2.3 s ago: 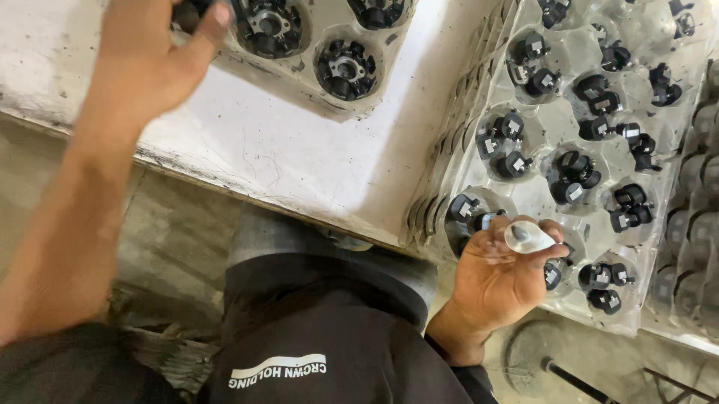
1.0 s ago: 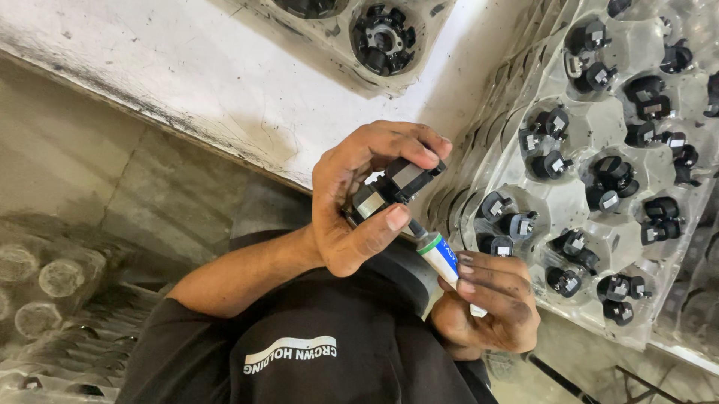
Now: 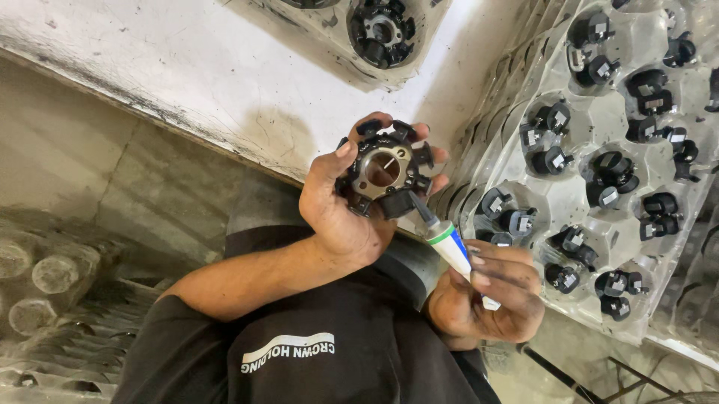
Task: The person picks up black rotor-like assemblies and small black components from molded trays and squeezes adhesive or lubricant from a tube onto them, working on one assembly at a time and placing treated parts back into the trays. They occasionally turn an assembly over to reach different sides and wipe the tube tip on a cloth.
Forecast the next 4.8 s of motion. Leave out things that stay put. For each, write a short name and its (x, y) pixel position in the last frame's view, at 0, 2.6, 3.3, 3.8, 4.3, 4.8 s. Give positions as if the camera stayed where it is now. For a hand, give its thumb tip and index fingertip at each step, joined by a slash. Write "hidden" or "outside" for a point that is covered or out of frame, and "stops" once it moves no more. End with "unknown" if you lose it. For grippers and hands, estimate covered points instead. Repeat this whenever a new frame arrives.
white adhesive tube with green band: (452, 249) (495, 239) (415, 249) (416, 252) stops
black rotor assembly with metal hub: (384, 168) outside hidden hidden hidden hidden
black rotor assembly with metal hub: (310, 2) outside (350, 157) (359, 179) (367, 179) (365, 170)
left hand: (342, 147)/(386, 123) outside (349, 187)/(369, 136) (367, 205)/(390, 154) (381, 204)/(405, 153) (369, 186)/(390, 151)
right hand: (457, 254)/(483, 276) (506, 250)/(542, 273) (424, 255)/(456, 281) (426, 259)/(451, 284) (428, 259)/(452, 286) (424, 270)/(453, 289)

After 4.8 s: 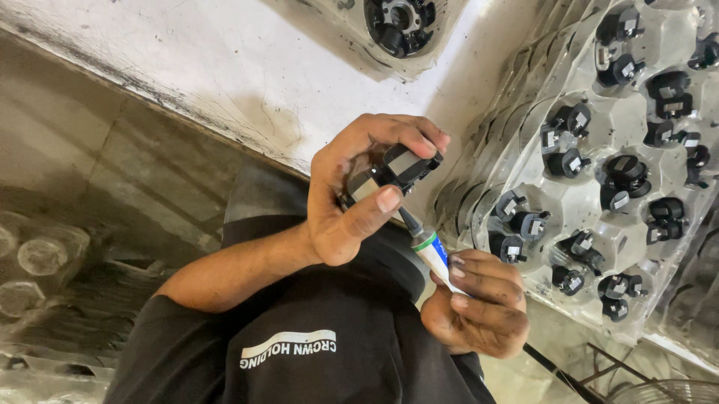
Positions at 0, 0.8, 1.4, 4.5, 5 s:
white adhesive tube with green band: (434, 257) (444, 249) (436, 244) (521, 258) (512, 258)
black rotor assembly with metal hub: (390, 177) (383, 175) (380, 168) outside outside
left hand: (390, 193)/(413, 153) (347, 151)/(392, 136) (344, 140)/(393, 132) unknown
right hand: (436, 274)/(466, 295) (450, 254)/(477, 287) (439, 247)/(470, 280) (533, 278)/(553, 288) (529, 281)/(540, 287)

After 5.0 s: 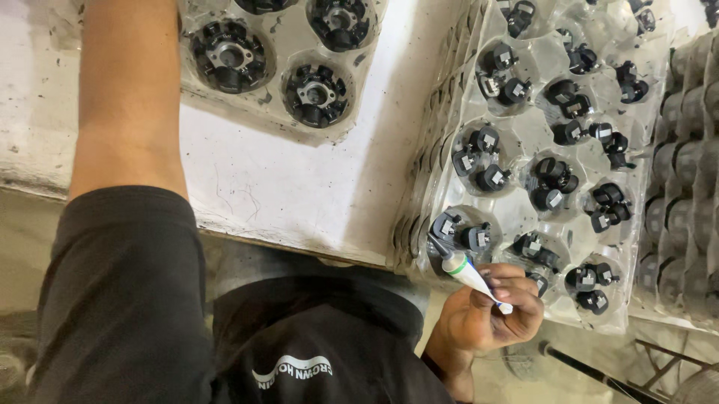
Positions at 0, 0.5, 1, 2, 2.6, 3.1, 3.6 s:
white adhesive tube with green band: (467, 274) (510, 273) (435, 307) (405, 297) (408, 306) stops
black rotor assembly with metal hub: hidden (276, 34) (333, 216) (346, 231) (329, 230) (340, 263) (337, 245)
right hand: (484, 293)/(501, 296) (511, 285)/(539, 289) (434, 317)/(460, 327) (413, 300)/(428, 314) (415, 313)/(440, 324) (418, 301)/(435, 321) (414, 296)/(433, 321)

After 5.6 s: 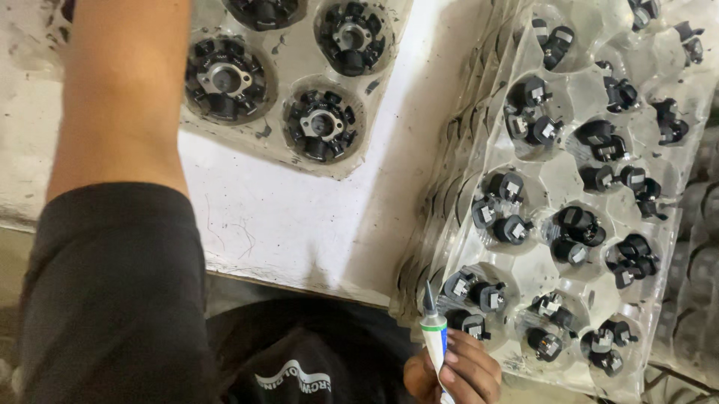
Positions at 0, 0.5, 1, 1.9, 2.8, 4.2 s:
white adhesive tube with green band: (436, 342) (438, 354) (447, 342) (401, 346) (400, 352) (406, 353)
black rotor assembly with metal hub: hidden hidden hidden (327, 277) (331, 292) (334, 270)
right hand: (431, 350)/(448, 364) (449, 377)/(456, 361) (457, 380)/(460, 365) (399, 343)/(427, 380) (411, 359)/(429, 379) (410, 349)/(435, 383)

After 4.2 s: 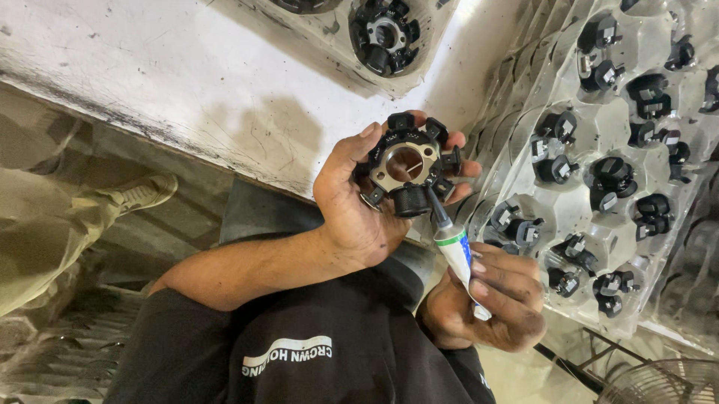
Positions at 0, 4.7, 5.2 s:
white adhesive tube with green band: (457, 254) (492, 266) (288, 137)
right hand: (461, 251)/(484, 280) (453, 270)/(481, 278) (301, 145)/(318, 134)

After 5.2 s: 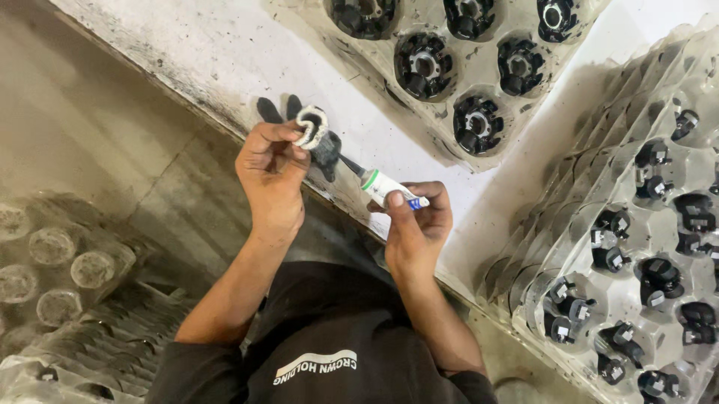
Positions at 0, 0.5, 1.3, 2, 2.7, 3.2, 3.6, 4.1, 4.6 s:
white adhesive tube with green band: (389, 191) (376, 198) (368, 247) (374, 254) (384, 258) (393, 270) (409, 280) (422, 283) (418, 279)
gray cloth glove with white cuff: (313, 137) (333, 171) (350, 215) (361, 221) (360, 214) (372, 218) (383, 224) (392, 267) (405, 288)
left hand: (305, 140)/(295, 135) (325, 177)/(321, 145) (361, 217)/(362, 204) (371, 230)/(374, 212) (364, 220)/(375, 203) (371, 216)/(385, 210) (386, 231)/(399, 220) (399, 264)/(407, 254) (386, 284)/(415, 274)
right hand: (399, 199)/(414, 194) (384, 198)/(398, 198) (364, 272)/(361, 259) (364, 268)/(361, 266) (383, 280)/(394, 258) (392, 306)/(396, 291) (411, 324)/(407, 298) (436, 305)/(417, 256) (418, 285)/(403, 280)

